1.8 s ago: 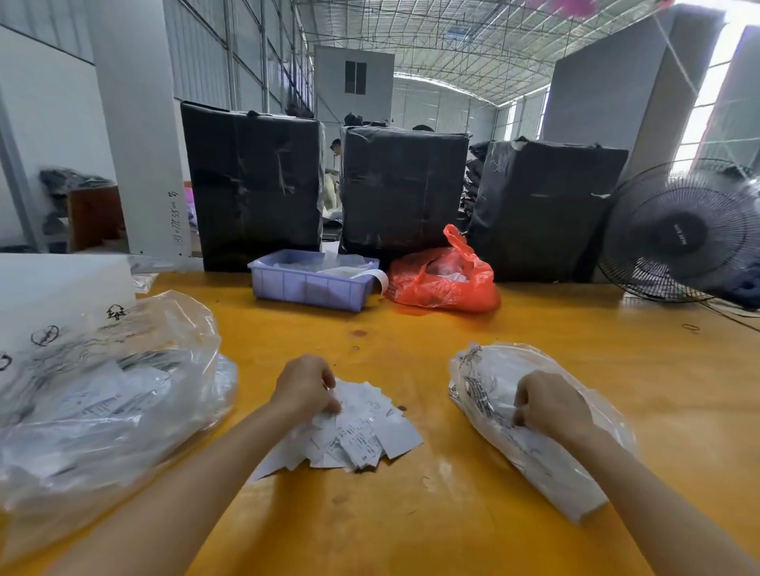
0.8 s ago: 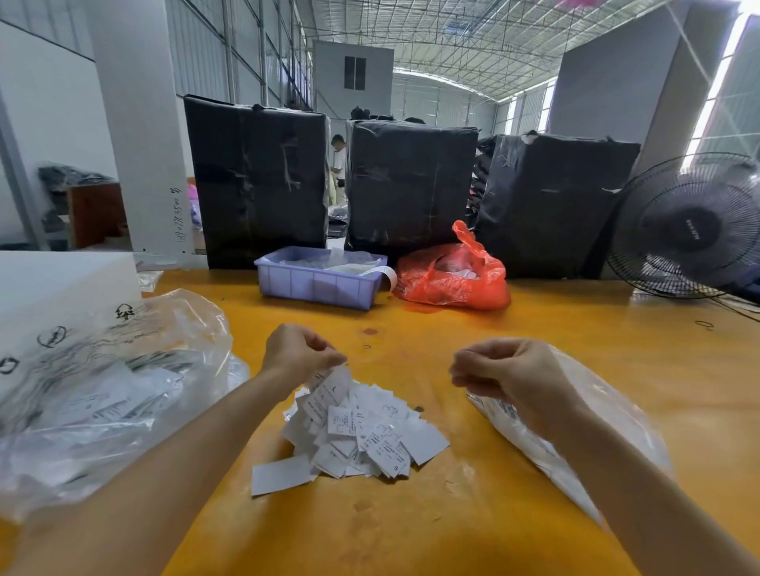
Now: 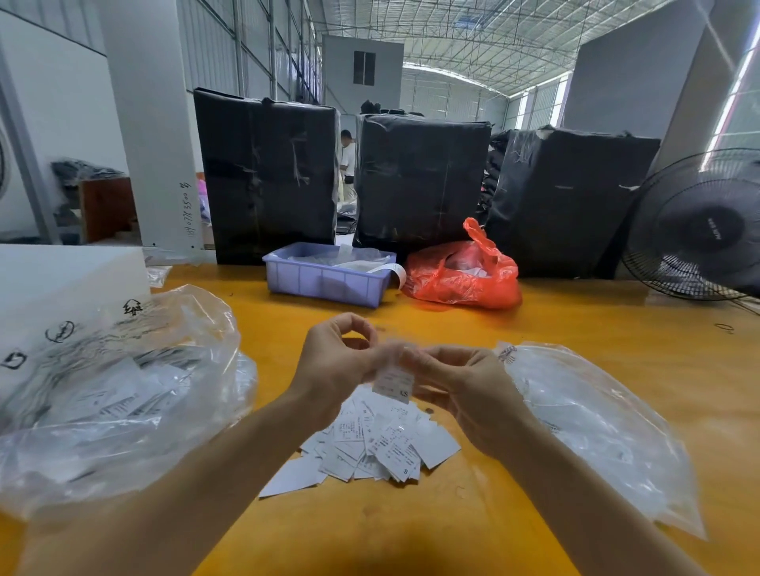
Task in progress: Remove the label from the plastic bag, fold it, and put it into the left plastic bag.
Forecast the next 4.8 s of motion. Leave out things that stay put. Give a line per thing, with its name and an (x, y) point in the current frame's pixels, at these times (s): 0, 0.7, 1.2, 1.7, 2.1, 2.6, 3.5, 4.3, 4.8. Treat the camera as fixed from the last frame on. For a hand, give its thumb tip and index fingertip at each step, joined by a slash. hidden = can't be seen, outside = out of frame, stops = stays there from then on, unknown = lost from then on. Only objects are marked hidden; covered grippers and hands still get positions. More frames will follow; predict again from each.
white printed label: (393, 382) (417, 379) (410, 385) (446, 325) (434, 348) (438, 346) (429, 387) (432, 396) (440, 391)
small clear plastic pouch: (392, 355) (411, 355) (380, 327) (398, 410) (403, 418) (406, 423) stops
left hand: (407, 347)/(377, 340) (410, 357)/(396, 363) (380, 318)/(382, 322) (426, 379)/(410, 382) (426, 383)/(417, 385) (428, 395)/(426, 389) (429, 358)/(426, 387) (436, 381)/(430, 383) (429, 413)/(419, 356)
right hand: (407, 361)/(399, 368) (429, 356)/(417, 360) (428, 358)/(416, 376) (443, 326)/(442, 325) (426, 344)/(428, 345) (431, 345)/(432, 345) (433, 373)/(417, 389) (425, 395)/(433, 391) (434, 385)/(440, 380)

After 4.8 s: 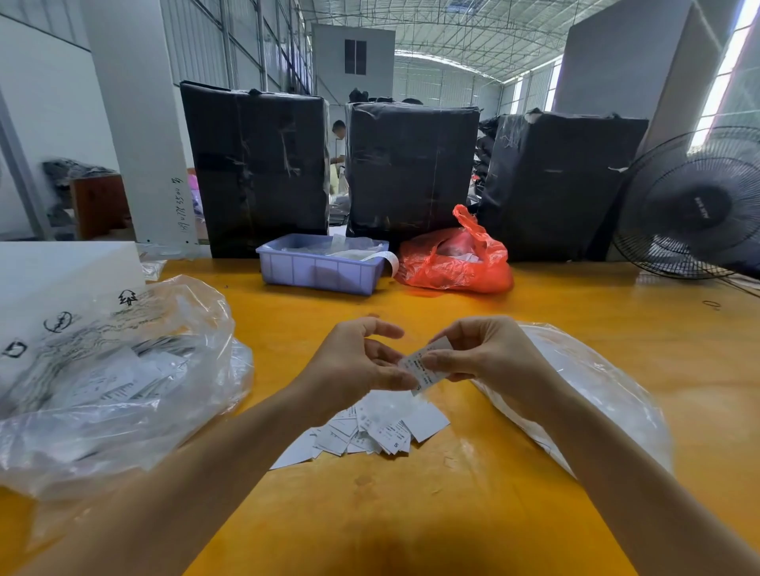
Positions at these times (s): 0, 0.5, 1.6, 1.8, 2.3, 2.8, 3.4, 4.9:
white printed label: (425, 366) (429, 365) (390, 376) (392, 369) (399, 365) (149, 326) hidden hidden
small clear plastic pouch: (398, 394) (400, 394) (390, 376) (392, 369) (402, 362) (152, 324) hidden hidden
left hand: (415, 387)/(405, 334) (423, 378)/(412, 338) (407, 343)/(403, 348) (406, 336)/(404, 345) (397, 367)/(390, 367) (135, 323)/(132, 335) (185, 315)/(187, 311) (396, 347)/(403, 360)
right hand: (419, 360)/(425, 356) (421, 364)/(427, 356) (396, 357)/(391, 345) (401, 357)/(401, 344) (420, 358)/(426, 352) (527, 352)/(519, 347) (521, 382)/(535, 382) (393, 343)/(373, 373)

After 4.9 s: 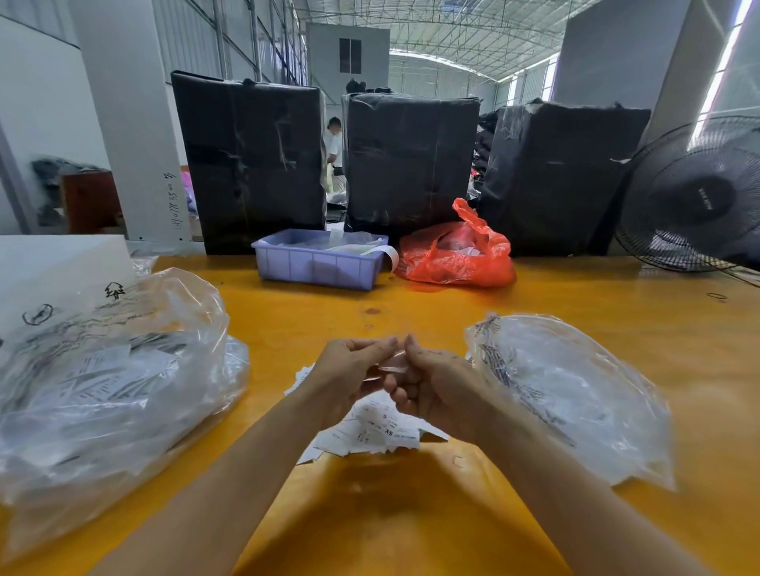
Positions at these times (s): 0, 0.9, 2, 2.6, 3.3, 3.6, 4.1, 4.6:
white printed label: (431, 421) (431, 421) (431, 421) (431, 421) (431, 421) (434, 417) (432, 388) (421, 359)
small clear plastic pouch: (393, 363) (404, 359) (387, 376) (385, 371) (381, 362) (380, 359) (379, 372) (384, 379)
left hand: (400, 340)/(409, 354) (395, 372)/(400, 316) (400, 352)/(391, 357) (396, 348)/(386, 349) (418, 393)/(408, 347) (389, 356)/(388, 361) (384, 360)/(380, 356) (390, 355)/(390, 356)
right hand: (398, 336)/(377, 369) (412, 363)/(415, 382) (396, 359)/(389, 376) (394, 375)/(390, 374) (407, 367)/(402, 357) (423, 390)/(430, 370) (432, 396)/(427, 388) (421, 365)/(411, 362)

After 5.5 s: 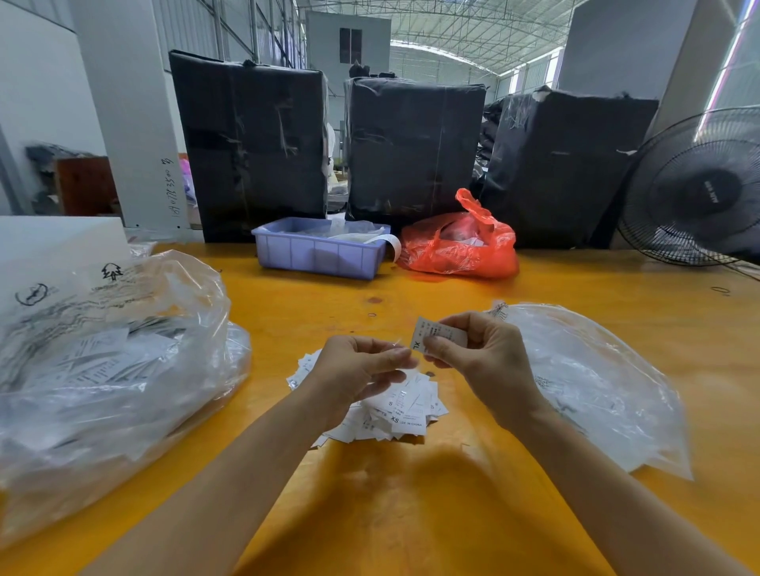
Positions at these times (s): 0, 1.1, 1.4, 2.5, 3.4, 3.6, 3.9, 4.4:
white printed label: (438, 337) (439, 343) (433, 354) (389, 369) (379, 337) (195, 273) hidden hidden
small clear plastic pouch: (401, 374) (408, 373) (402, 376) (389, 369) (381, 337) (202, 273) hidden hidden
left hand: (413, 352)/(408, 352) (413, 352)/(417, 356) (408, 349)/(411, 354) (405, 333)/(401, 343) (377, 333)/(369, 334) (196, 269)/(190, 274) (79, 359)/(72, 352) (337, 299)/(331, 288)
right hand: (423, 342)/(431, 330) (424, 340)/(432, 338) (418, 355)/(424, 352) (399, 352)/(400, 334) (439, 326)/(440, 325) (538, 304)/(533, 303) (523, 370)/(550, 367) (558, 349)/(545, 348)

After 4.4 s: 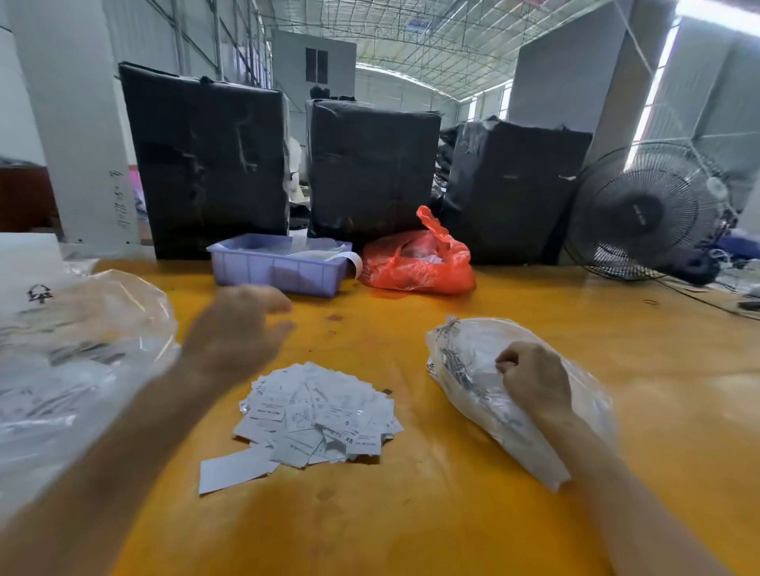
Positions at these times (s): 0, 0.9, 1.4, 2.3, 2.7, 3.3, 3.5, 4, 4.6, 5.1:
large clear plastic bag with recycling symbols: (71, 374) (71, 374) (0, 412) (120, 361) (137, 355) stops
small clear plastic pouch: hidden hidden hidden hidden hidden (361, 386) (363, 389) (351, 371) (336, 366) (336, 386)
left hand: (290, 320)/(285, 308) (312, 374)/(305, 348) (186, 360)/(206, 344) (232, 380)/(238, 318) (244, 350)/(253, 293) (368, 364)/(367, 364) (371, 388)/(361, 373) (354, 358)/(344, 366) (348, 375)/(324, 357) (356, 393)/(342, 363)
right hand: (508, 363)/(496, 362) (497, 351)/(492, 352) (495, 355)/(487, 355) (493, 369)/(483, 363) (492, 342)/(495, 338) (372, 368)/(366, 363) (377, 371)/(371, 365) (432, 330)/(431, 331) (505, 334)/(503, 308) (342, 366)/(343, 373)

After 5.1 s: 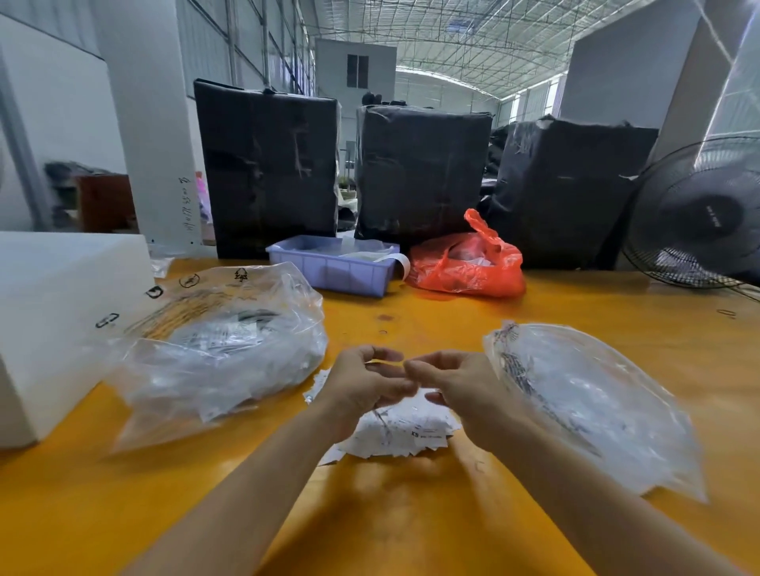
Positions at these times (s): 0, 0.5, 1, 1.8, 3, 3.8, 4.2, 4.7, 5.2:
white printed label: hidden hidden hidden (403, 395) (450, 346) (433, 362) (424, 367) (397, 364) (408, 364)
small clear plastic pouch: (398, 382) (374, 377) (359, 371) (378, 376) (405, 386) (404, 388) (405, 386) (395, 368) (408, 365)
left hand: (417, 390)/(403, 361) (386, 364)/(373, 364) (372, 360)/(354, 348) (379, 352)/(380, 361) (417, 362)/(417, 371) (413, 364)/(413, 371) (419, 377)/(413, 384) (408, 353)/(408, 357) (413, 365)/(411, 371)
right hand: (404, 363)/(405, 370) (414, 384)/(420, 382) (369, 416)/(380, 367) (420, 371)/(415, 382) (441, 344)/(451, 344) (421, 364)/(432, 359) (418, 371)/(429, 342) (388, 377)/(385, 367) (430, 366)/(433, 356)

